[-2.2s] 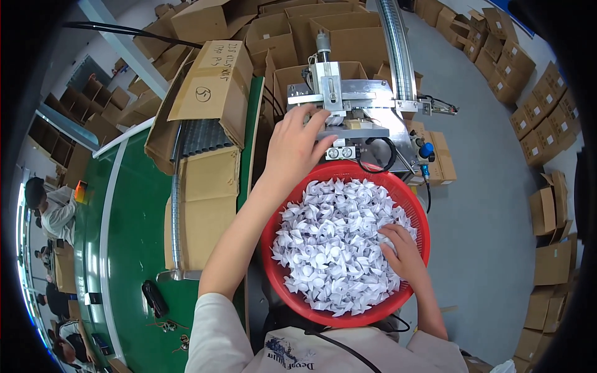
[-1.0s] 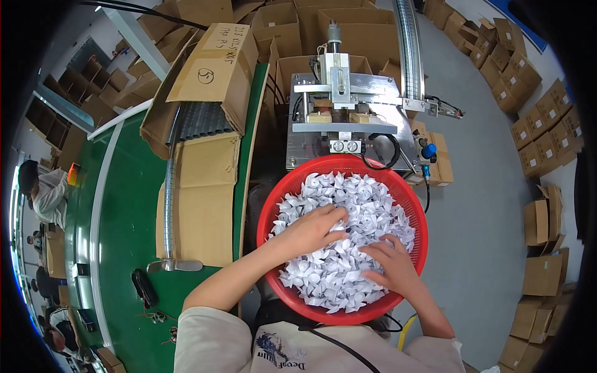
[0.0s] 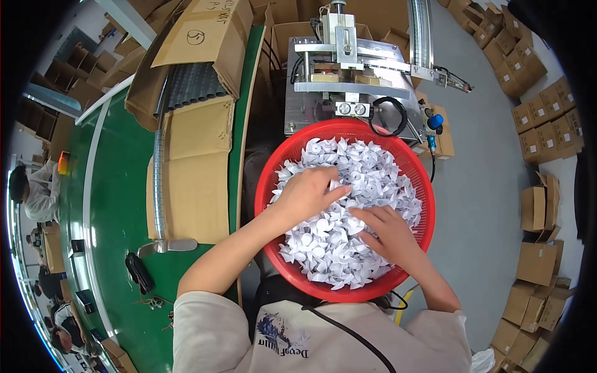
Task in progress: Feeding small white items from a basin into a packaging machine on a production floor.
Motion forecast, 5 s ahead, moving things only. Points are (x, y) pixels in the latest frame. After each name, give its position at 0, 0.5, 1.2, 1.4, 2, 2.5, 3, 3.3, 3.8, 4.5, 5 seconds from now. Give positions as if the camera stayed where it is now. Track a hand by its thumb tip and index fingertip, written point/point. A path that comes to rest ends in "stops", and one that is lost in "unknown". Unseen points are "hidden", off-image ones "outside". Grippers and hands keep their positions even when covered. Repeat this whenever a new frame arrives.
small white plastic pinwheel piece: (337, 186) (344, 178) (357, 77) (353, 75) (356, 75) hidden hidden hidden hidden hidden hidden
left hand: (333, 195)/(327, 187) (342, 185)/(341, 177) (346, 80)/(353, 65) (343, 81)/(353, 64) (355, 81)/(370, 65) (338, 212)/(344, 194) (334, 206)/(337, 194) (337, 206)/(338, 194) (338, 198)/(337, 190) (331, 182)/(328, 177) (345, 67)/(337, 69)
right hand: (359, 242)/(349, 217) (360, 222)/(354, 201) (362, 213)/(358, 202) (361, 215)/(358, 205) (360, 216)/(357, 207) (357, 228)/(353, 209) (362, 227)/(354, 214) (375, 211)/(370, 196) (360, 211)/(358, 190) (358, 213)/(359, 196) (385, 166)/(391, 149)

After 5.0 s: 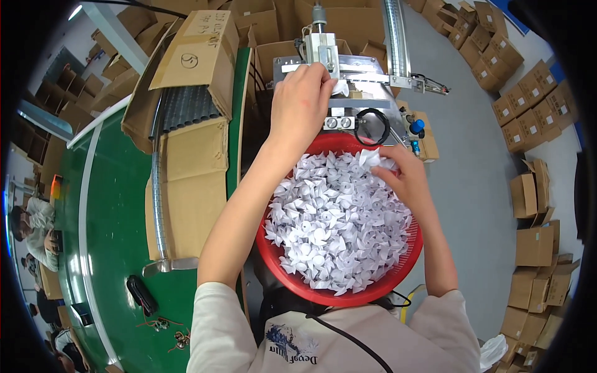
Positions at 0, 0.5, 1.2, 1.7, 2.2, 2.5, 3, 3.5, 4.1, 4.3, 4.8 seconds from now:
small white plastic pinwheel piece: (370, 158) (378, 156) (352, 133) (339, 89) (330, 91) (329, 93) hidden hidden hidden hidden hidden
small white plastic pinwheel piece: hidden hidden (346, 165) (339, 165) (332, 169) (334, 171) (343, 120) (336, 91) hidden hidden hidden
left hand: (330, 84)/(323, 87) (338, 148)/(335, 143) (341, 166)/(339, 175) (338, 164)/(337, 177) (342, 170)/(343, 172) (346, 174)/(344, 179) (336, 135)/(333, 122) (327, 109)/(328, 91) (341, 202)/(337, 186) (342, 206)/(341, 190) (342, 205)/(343, 196)
right hand: (373, 173)/(377, 156) (378, 169)/(379, 154) (355, 150)/(356, 136) (348, 100)/(345, 85) (337, 95)/(326, 81) (336, 101)/(324, 87) (388, 186)/(384, 168) (392, 215)/(392, 199) (381, 218)/(381, 200) (380, 215)/(382, 197) (375, 227)/(373, 207)

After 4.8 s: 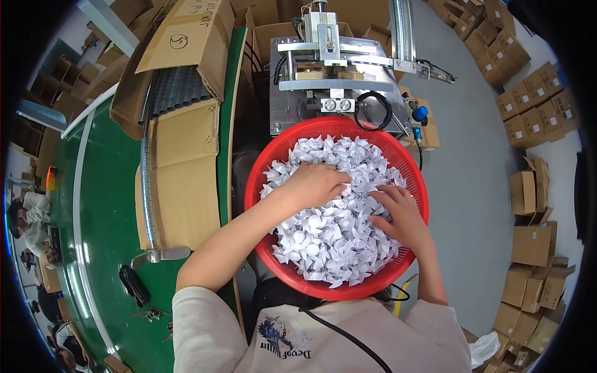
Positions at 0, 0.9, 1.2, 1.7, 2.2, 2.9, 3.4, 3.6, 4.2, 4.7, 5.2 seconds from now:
small white plastic pinwheel piece: hidden hidden hidden hidden (374, 170) (339, 70) (345, 76) (335, 78) hidden hidden hidden
small white plastic pinwheel piece: hidden hidden hidden hidden hidden hidden hidden (345, 164) (342, 164) (342, 150) (340, 67)
left hand: (339, 192)/(340, 183) (339, 193)/(338, 181) (333, 180)/(330, 171) (349, 212)/(348, 202) (344, 177)/(335, 173) (338, 161)/(331, 154) (342, 166)/(335, 156) (341, 169)/(334, 160) (341, 170)/(335, 162) (346, 157)/(338, 155) (310, 116)/(329, 149)
right hand: (373, 216)/(372, 195) (379, 190)/(381, 177) (379, 204)/(378, 189) (379, 186)/(380, 169) (370, 180)/(371, 165) (344, 81)/(341, 65) (337, 48)/(327, 43) (326, 44)/(317, 43) (342, 53)/(333, 44) (355, 154)/(348, 144) (350, 76)/(346, 62)

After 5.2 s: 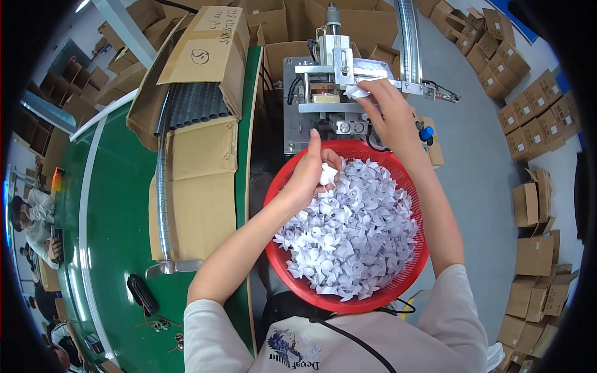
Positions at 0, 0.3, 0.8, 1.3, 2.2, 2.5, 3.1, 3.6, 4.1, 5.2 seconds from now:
small white plastic pinwheel piece: (327, 174) (332, 166) (321, 131) (351, 90) hidden hidden hidden hidden hidden hidden
small white plastic pinwheel piece: hidden hidden hidden hidden hidden hidden (354, 122) (351, 94) hidden hidden
small white plastic pinwheel piece: hidden hidden hidden hidden hidden hidden hidden hidden (376, 111) (348, 90)
left hand: (326, 137)/(343, 169) (334, 139)/(339, 160) (343, 130)/(335, 127) (365, 101)/(355, 87) (343, 204)/(346, 189) (339, 199)/(341, 183) (354, 134)/(349, 118) (345, 104)/(343, 87) (327, 213)/(321, 195) (346, 203)/(340, 188)
right hand: (364, 100)/(361, 86) (355, 104)/(353, 90) (359, 104)/(355, 89) (409, 197)/(405, 188) (368, 184)/(365, 167) (374, 176)/(371, 164) (383, 183)/(376, 172) (385, 184)/(379, 175) (384, 124)/(373, 108) (359, 96)/(334, 73)

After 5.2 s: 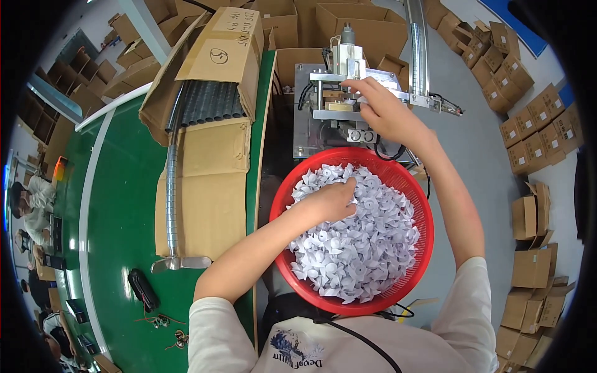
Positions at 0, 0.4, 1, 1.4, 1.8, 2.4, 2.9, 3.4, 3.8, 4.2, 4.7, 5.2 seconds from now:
small white plastic pinwheel piece: hidden hidden hidden hidden hidden (346, 179) (366, 101) (383, 146) (368, 105) hidden hidden hidden
small white plastic pinwheel piece: hidden hidden hidden hidden hidden hidden (389, 191) (388, 166) (395, 178) (394, 166) (356, 102) hidden
left hand: (351, 208)/(346, 194) (357, 200)/(350, 192) (332, 196)/(328, 193) (337, 204)/(331, 195) (340, 203)/(331, 195) (347, 191)/(346, 179) (360, 111)/(362, 96) (376, 154)/(383, 137) (362, 118)/(365, 104) (360, 140)/(362, 124) (363, 243)/(371, 214) (365, 249)/(372, 221)
right hand: (370, 106)/(348, 82) (376, 114)/(357, 93) (351, 260)/(339, 235) (328, 277)/(320, 263) (356, 236)/(350, 224) (379, 211)/(375, 199) (387, 197)/(379, 185) (387, 149)/(374, 139) (396, 160)/(380, 161) (395, 159)/(388, 147) (359, 110)/(356, 90) (392, 215)/(386, 192)

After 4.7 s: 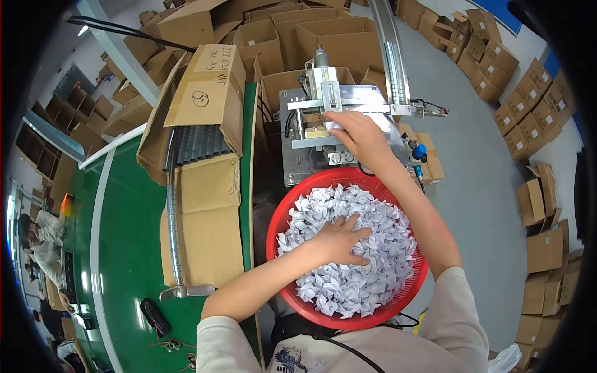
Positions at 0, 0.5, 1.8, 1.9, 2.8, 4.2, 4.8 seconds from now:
small white plastic pinwheel piece: hidden hidden (355, 228) (354, 225) (338, 126) (326, 119) hidden
small white plastic pinwheel piece: hidden hidden (376, 235) (381, 225) (388, 183) hidden hidden
left hand: (360, 259)/(366, 230) (363, 265)/(367, 236) (351, 234)/(349, 224) (349, 231)/(346, 224) (334, 138)/(326, 127) (325, 131)/(330, 106) (354, 131)/(357, 122)
right hand: (337, 132)/(331, 113) (383, 229)/(374, 208) (375, 245)/(370, 229) (381, 237)/(376, 223) (382, 195)/(381, 176) (362, 128)/(355, 121) (382, 139)/(370, 124)

